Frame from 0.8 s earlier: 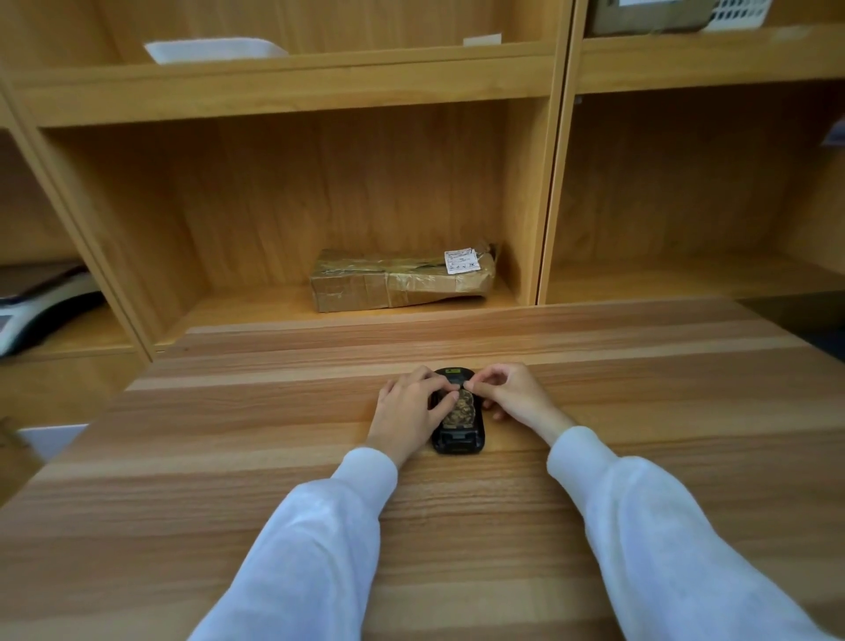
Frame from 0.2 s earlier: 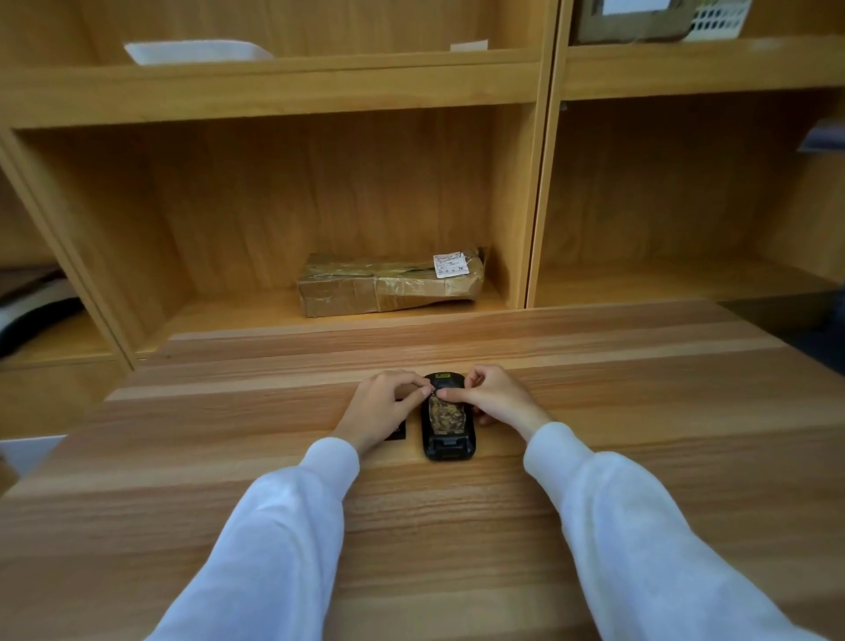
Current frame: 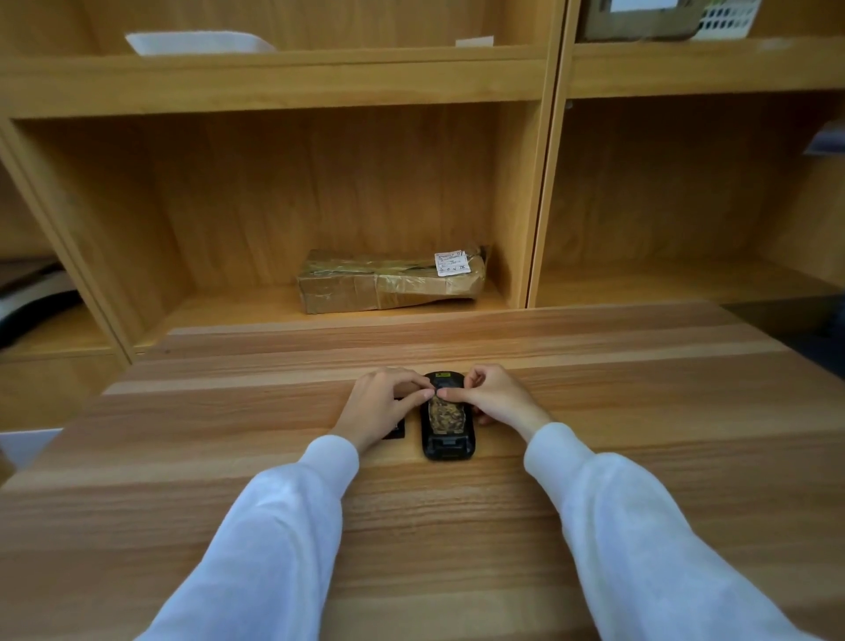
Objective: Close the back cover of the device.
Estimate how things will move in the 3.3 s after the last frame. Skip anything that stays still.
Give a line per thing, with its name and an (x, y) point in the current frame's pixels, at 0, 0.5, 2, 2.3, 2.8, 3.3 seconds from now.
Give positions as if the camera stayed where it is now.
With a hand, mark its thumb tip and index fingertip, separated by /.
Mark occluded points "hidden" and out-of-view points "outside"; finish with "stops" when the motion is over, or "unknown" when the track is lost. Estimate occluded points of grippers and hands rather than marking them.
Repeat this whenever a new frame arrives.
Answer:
left hand: (433, 390)/(432, 386) (432, 389)/(425, 389) (448, 405)/(452, 383) (453, 403)/(451, 382) (452, 403)/(447, 381) (473, 391)/(445, 367)
right hand: (437, 389)/(464, 392) (439, 389)/(463, 393) (467, 387)/(469, 397) (462, 391)/(474, 397) (468, 398)/(475, 395) (462, 385)/(460, 382)

